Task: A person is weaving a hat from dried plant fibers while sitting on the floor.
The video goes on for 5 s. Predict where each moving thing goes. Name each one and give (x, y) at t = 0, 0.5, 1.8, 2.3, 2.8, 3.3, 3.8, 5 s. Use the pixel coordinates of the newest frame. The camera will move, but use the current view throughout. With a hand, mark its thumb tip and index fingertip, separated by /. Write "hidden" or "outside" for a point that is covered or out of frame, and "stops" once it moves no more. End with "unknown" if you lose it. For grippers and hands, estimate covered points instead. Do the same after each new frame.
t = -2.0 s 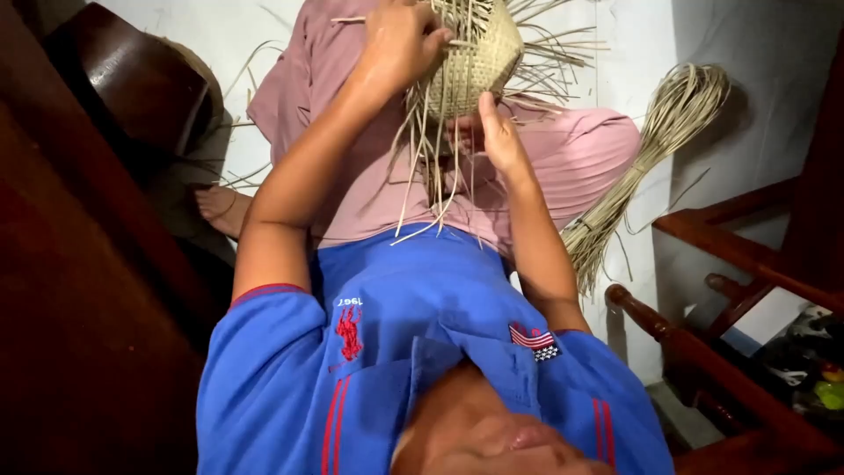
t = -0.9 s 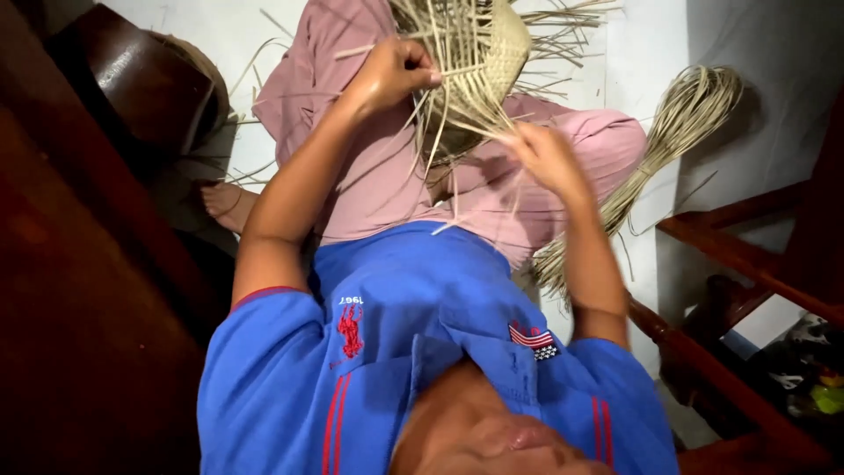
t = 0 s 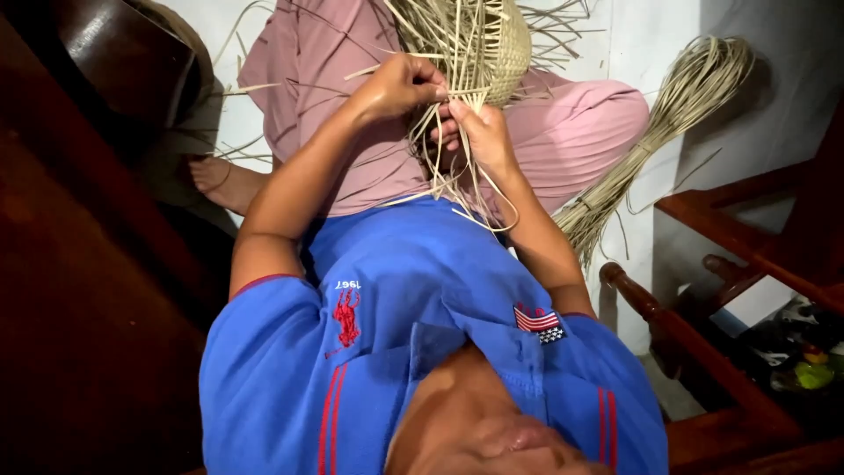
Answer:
left hand: (442, 95)/(445, 92) (431, 83)/(436, 84) (437, 72)/(443, 71) (439, 80)/(443, 72) (445, 82)/(450, 83) (441, 84)/(449, 85) (442, 80)/(447, 82) (463, 85)/(457, 79)
right hand: (456, 108)/(442, 110) (481, 67)/(465, 65) (446, 79)/(443, 79) (451, 69)/(460, 71) (456, 67)/(461, 66) (460, 80)/(458, 79) (461, 78)/(463, 81) (469, 79)/(477, 80)

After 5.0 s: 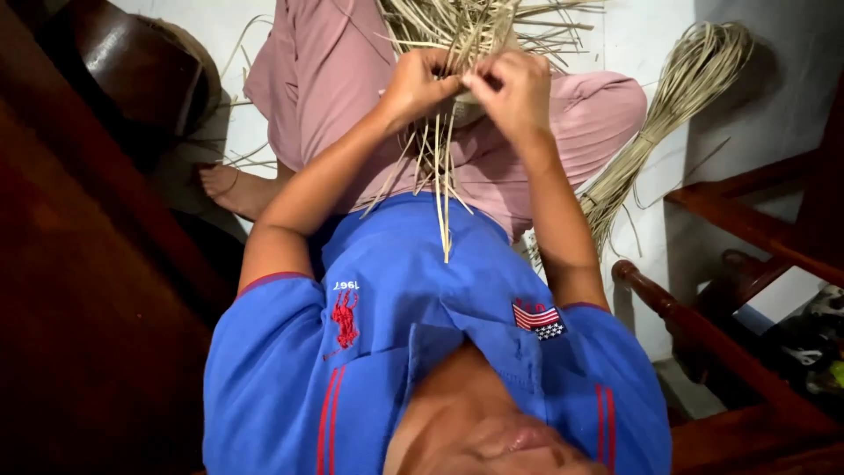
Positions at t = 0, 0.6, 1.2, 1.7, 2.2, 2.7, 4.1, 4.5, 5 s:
left hand: (463, 82)/(457, 76) (462, 81)/(471, 74) (467, 81)/(464, 83) (466, 80)/(468, 76) (464, 86)/(465, 75) (469, 87)/(470, 84) (464, 76)/(460, 52) (484, 66)/(459, 21) (423, 50)/(419, 49)
right hand: (468, 76)/(477, 77) (479, 63)/(484, 65) (480, 71)/(475, 75) (480, 71)/(485, 69) (481, 81)/(492, 74) (478, 70)/(491, 75) (472, 86)/(488, 92) (385, 157)/(379, 156) (499, 69)/(505, 83)

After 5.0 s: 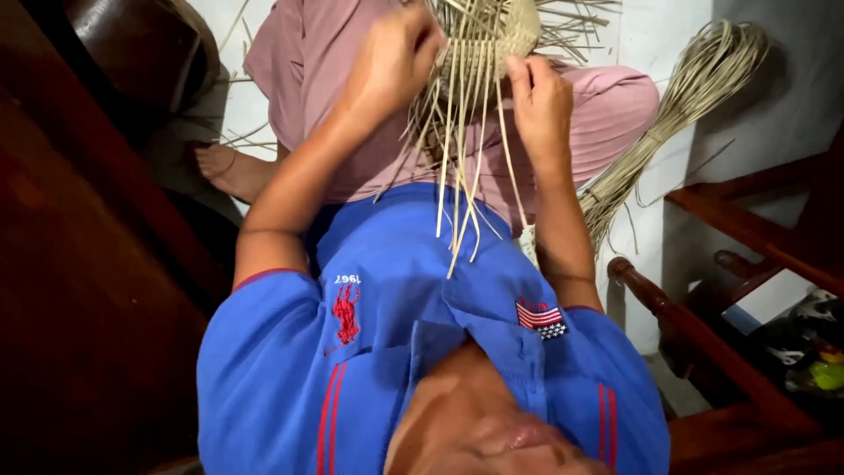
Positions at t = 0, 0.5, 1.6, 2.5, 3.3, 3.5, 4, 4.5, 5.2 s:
left hand: (434, 38)/(429, 36) (451, 46)/(453, 43) (455, 71)/(460, 75) (457, 62)/(457, 58) (461, 73)/(467, 68) (463, 68)/(470, 63) (467, 72)/(469, 66) (470, 76)/(474, 77) (469, 81)/(468, 83)
right hand: (511, 60)/(517, 75) (484, 79)/(471, 82) (525, 67)/(523, 80) (468, 60)/(472, 61) (472, 67)/(485, 75) (474, 75)/(469, 79) (481, 70)/(492, 71) (488, 58)/(494, 53) (495, 43)/(508, 53)

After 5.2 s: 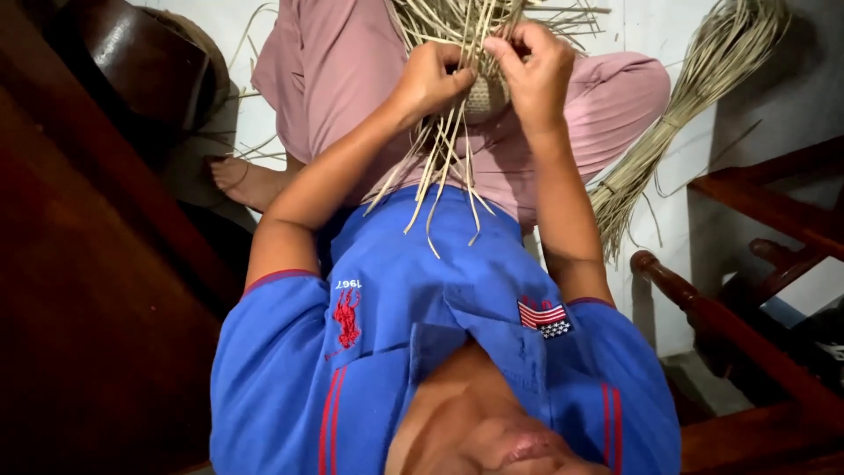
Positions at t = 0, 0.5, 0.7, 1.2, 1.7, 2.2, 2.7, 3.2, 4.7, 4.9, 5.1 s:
left hand: (467, 76)/(467, 78) (473, 85)/(476, 64) (479, 81)/(475, 75) (483, 71)/(472, 89) (473, 64)/(472, 67) (477, 71)/(482, 67) (484, 77)/(487, 74) (487, 82)/(481, 86) (491, 94)/(492, 87) (485, 74)/(481, 87) (486, 71)/(477, 82)
right hand: (490, 35)/(504, 45) (479, 67)/(496, 64) (483, 62)/(492, 59) outside (487, 69)/(493, 70) (492, 64)/(502, 65) (497, 64)/(503, 56) (512, 47)/(504, 57) (511, 56)/(517, 59) (493, 97)/(500, 97) (488, 112)/(493, 105)

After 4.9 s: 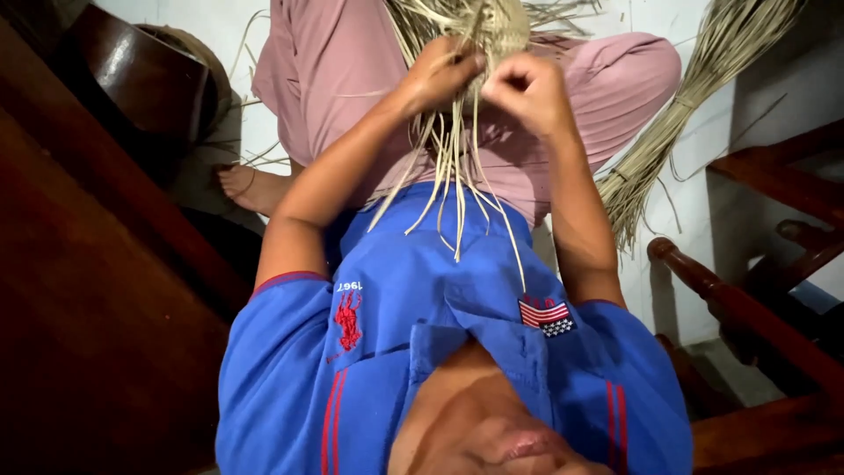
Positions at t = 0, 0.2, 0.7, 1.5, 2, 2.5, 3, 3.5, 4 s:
left hand: (479, 64)/(475, 78) (479, 60)/(472, 72) (488, 63)/(484, 52) (487, 39)/(469, 16) (421, 85)/(419, 87) (459, 32)/(433, 30) (447, 55)/(444, 53) (448, 67)/(450, 68) (439, 62)/(445, 68)
right hand: (489, 86)/(496, 86) (484, 102)/(489, 95) (498, 48)/(491, 42) (391, 127)/(386, 123) (505, 60)/(516, 91) (470, 87)/(483, 112) (501, 70)/(463, 87) (466, 73)/(458, 77) (464, 77)/(475, 40)

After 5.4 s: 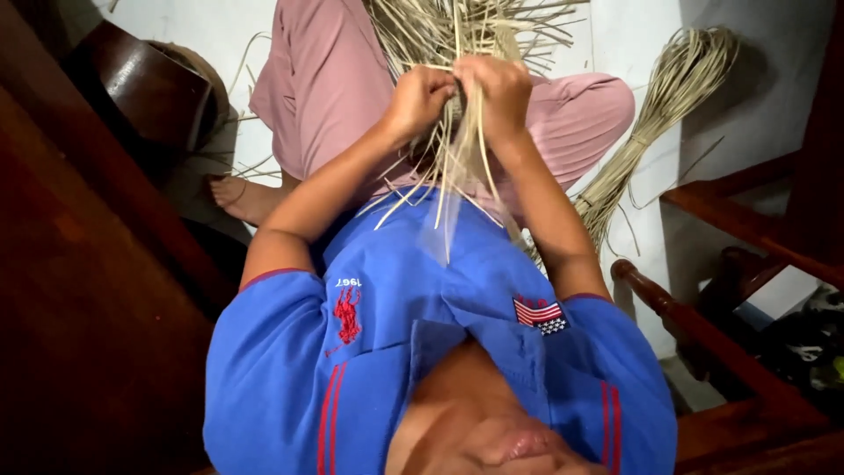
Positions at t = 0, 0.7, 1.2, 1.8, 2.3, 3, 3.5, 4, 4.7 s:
left hand: (445, 87)/(449, 105) (449, 86)/(452, 86) (449, 87)/(453, 85) (458, 82)/(451, 93) (453, 80)/(445, 96) (464, 86)/(456, 94) (455, 96)/(461, 95) (462, 93)/(463, 86) (468, 103)/(466, 99)
right hand: (458, 66)/(456, 69) (457, 97)/(453, 94) (457, 97)/(454, 96) (463, 93)/(461, 93) (461, 90)/(461, 91) (472, 89)/(480, 81) (469, 84)/(476, 80) (478, 73)/(482, 75) (500, 41)/(501, 38)

